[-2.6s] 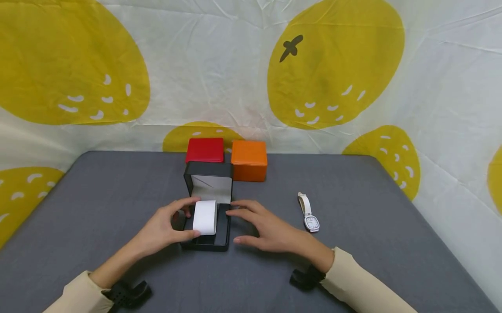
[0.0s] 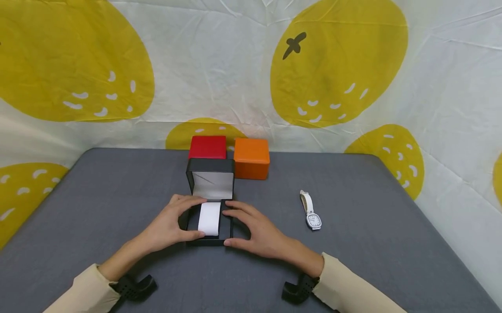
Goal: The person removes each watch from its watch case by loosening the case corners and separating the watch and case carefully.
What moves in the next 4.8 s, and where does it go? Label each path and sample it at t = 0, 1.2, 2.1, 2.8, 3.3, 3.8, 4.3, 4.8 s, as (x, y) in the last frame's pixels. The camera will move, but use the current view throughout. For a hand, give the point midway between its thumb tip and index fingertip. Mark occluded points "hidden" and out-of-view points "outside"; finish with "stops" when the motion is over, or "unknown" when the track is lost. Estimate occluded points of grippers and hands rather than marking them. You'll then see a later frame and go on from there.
left hand: (210, 218) (211, 218) (211, 217) (201, 205) (184, 173) (191, 163) (190, 193) (194, 193)

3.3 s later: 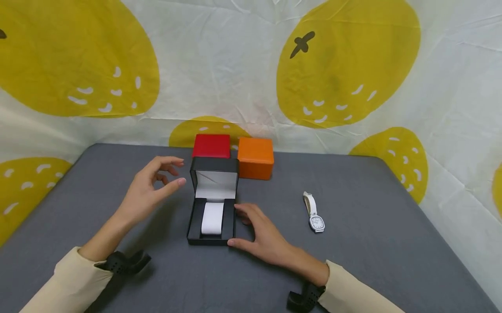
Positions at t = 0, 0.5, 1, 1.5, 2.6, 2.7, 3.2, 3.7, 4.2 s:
white watch cushion: (213, 218) (213, 218) (213, 218) (213, 218) (176, 207) (172, 207) (152, 206) (133, 204) (129, 204)
black watch box: (213, 202) (214, 202) (213, 201) (211, 199) (176, 191) (172, 190) (153, 189) (134, 187) (131, 187)
left hand: (189, 172) (195, 163) (194, 193) (197, 193) (161, 183) (157, 183) (137, 181) (118, 177) (113, 177)
right hand: (236, 225) (236, 224) (235, 223) (234, 221) (201, 211) (198, 211) (176, 210) (155, 207) (151, 206)

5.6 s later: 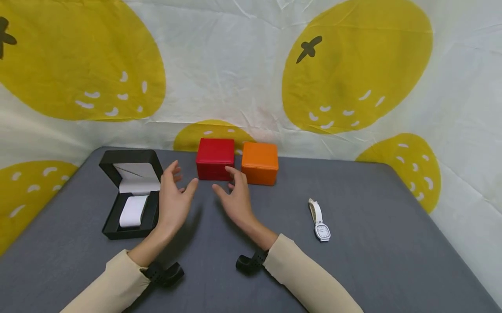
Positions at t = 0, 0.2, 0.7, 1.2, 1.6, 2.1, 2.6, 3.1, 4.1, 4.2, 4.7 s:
red watch box: (216, 159) (216, 159) (216, 159) (216, 159) (215, 160) (216, 159) (216, 160) (216, 161) (214, 166) (214, 167) (214, 174)
left hand: (190, 171) (192, 171) (200, 167) (207, 166) (207, 165) (207, 165) (207, 166) (209, 165) (207, 172) (205, 174) (203, 185)

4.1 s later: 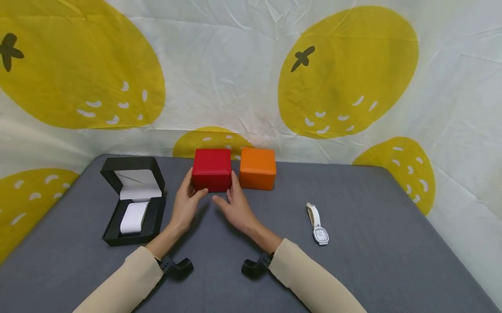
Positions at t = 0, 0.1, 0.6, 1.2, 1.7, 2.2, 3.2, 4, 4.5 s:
red watch box: (212, 170) (212, 172) (212, 179) (211, 189) (214, 195) (216, 205) (218, 219) stops
left hand: (205, 177) (204, 179) (201, 189) (199, 202) (200, 211) (202, 224) (201, 238) (206, 221) (209, 219)
right hand: (227, 183) (227, 185) (229, 195) (231, 210) (236, 219) (239, 231) (244, 251) (247, 225) (242, 218)

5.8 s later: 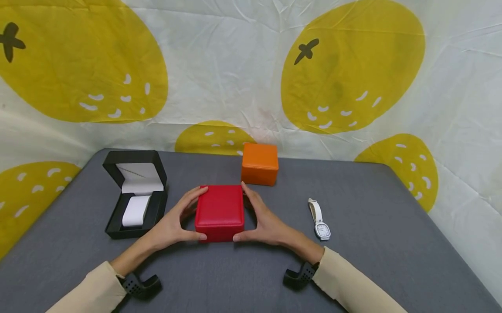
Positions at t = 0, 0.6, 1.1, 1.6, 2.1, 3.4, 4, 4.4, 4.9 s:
red watch box: (220, 213) (220, 212) (220, 212) (220, 212) (220, 212) (220, 205) (220, 202) stops
right hand: (242, 211) (240, 208) (241, 205) (240, 204) (241, 200) (241, 180) (239, 176) (243, 175) (246, 169)

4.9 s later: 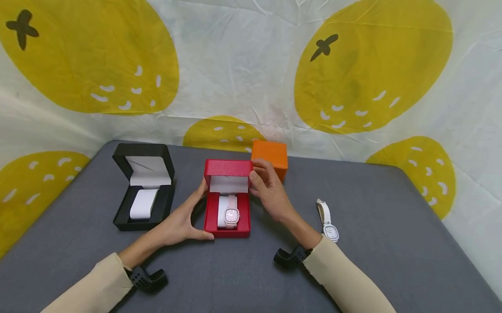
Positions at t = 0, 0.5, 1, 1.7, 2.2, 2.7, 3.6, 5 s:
right hand: (255, 168) (255, 170) (254, 164) (255, 157) (255, 157) (255, 158) (256, 165) (255, 240)

